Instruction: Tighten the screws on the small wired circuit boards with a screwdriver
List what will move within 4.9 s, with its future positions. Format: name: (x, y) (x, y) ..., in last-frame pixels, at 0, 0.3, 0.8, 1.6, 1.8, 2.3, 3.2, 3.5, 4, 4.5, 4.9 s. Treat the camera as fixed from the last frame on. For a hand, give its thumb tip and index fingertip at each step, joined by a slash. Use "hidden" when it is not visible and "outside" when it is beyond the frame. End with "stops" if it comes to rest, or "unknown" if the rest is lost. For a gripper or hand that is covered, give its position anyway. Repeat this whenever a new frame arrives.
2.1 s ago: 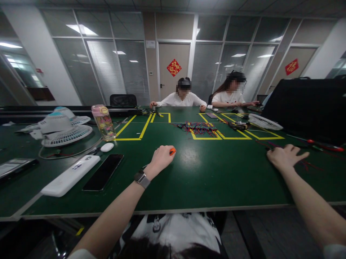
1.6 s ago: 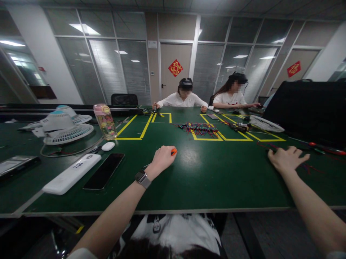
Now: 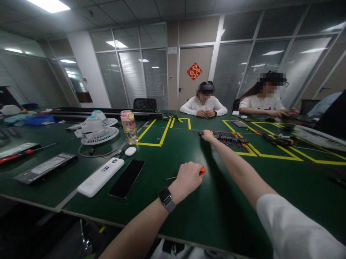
orange-handled screwdriver: (202, 170) (204, 172) (205, 173) (205, 171) (196, 160) (191, 156) (202, 166) (205, 164) (207, 164) (204, 163) (207, 166)
small circuit board with red wires: (201, 134) (201, 134) (201, 135) (196, 152) (204, 172) (201, 188) stops
left hand: (201, 172)/(200, 174) (202, 173)/(202, 174) (203, 175)/(203, 176) (203, 172)/(203, 174) (199, 161)/(199, 161) (190, 142)/(196, 144) (202, 149)/(207, 154) (210, 151)/(216, 147) (212, 156)/(222, 155) (207, 149)/(214, 148) (218, 160)/(218, 157)
right hand: (200, 136)/(201, 134) (200, 136)/(201, 134) (199, 138)/(202, 138) (199, 154)/(199, 153) (204, 172)/(203, 172) (202, 187)/(201, 188) (202, 187)/(200, 186) stops

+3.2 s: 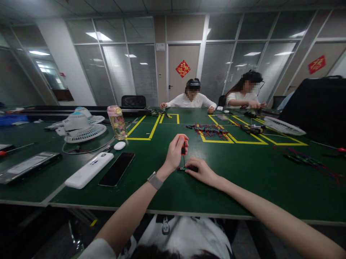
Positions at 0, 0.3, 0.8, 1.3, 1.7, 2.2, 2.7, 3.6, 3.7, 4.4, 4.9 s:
left hand: (183, 136)/(188, 140) (190, 136)/(195, 133) (192, 141)/(200, 140) (188, 136)/(194, 134) (196, 143)/(197, 141) (192, 139)/(196, 135) (186, 140)/(193, 131) (196, 146)/(196, 138) (195, 143)/(197, 138) (195, 142)/(198, 140) (190, 139)/(198, 134)

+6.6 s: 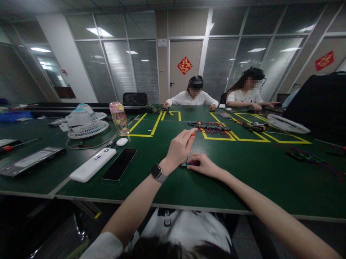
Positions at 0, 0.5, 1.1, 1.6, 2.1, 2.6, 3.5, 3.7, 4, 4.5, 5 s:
orange-handled screwdriver: (191, 144) (188, 156) (188, 158) (190, 146) (188, 157) (187, 156) (187, 157) (190, 144) (187, 154) (187, 156) (189, 144)

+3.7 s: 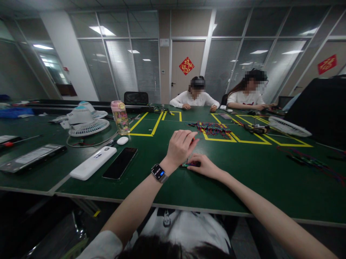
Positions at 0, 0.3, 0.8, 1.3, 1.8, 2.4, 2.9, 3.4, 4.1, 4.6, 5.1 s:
orange-handled screwdriver: (191, 145) (188, 155) (188, 156) (191, 144) (190, 142) (190, 142) (188, 158) (188, 158) (188, 158) (190, 146) hidden

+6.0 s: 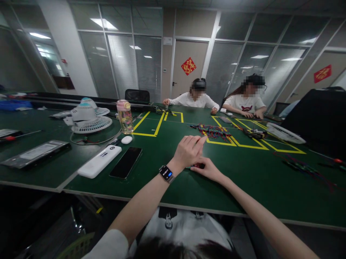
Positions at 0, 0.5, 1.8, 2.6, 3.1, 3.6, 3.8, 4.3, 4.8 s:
orange-handled screwdriver: hidden hidden (191, 154) (195, 147) stops
left hand: (201, 147)/(206, 138) (203, 148)/(209, 139) (202, 144)/(201, 140) (201, 143)/(202, 138) (202, 143)/(202, 138) (199, 140)/(202, 136) (200, 141)/(202, 137) (202, 143)/(202, 138) (203, 144)/(204, 139)

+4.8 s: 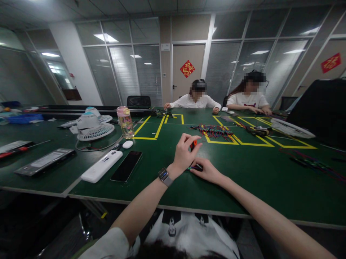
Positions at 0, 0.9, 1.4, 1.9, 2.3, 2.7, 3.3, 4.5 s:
left hand: (200, 144)/(201, 139) (193, 141)/(200, 134) (194, 142)/(201, 135) (198, 144)/(200, 139) (193, 142)/(199, 136) stops
right hand: (191, 170)/(193, 170) (188, 171)/(184, 166) (188, 171)/(185, 166) (188, 171)/(186, 164) (188, 171)/(186, 166) (190, 171)/(190, 169) stops

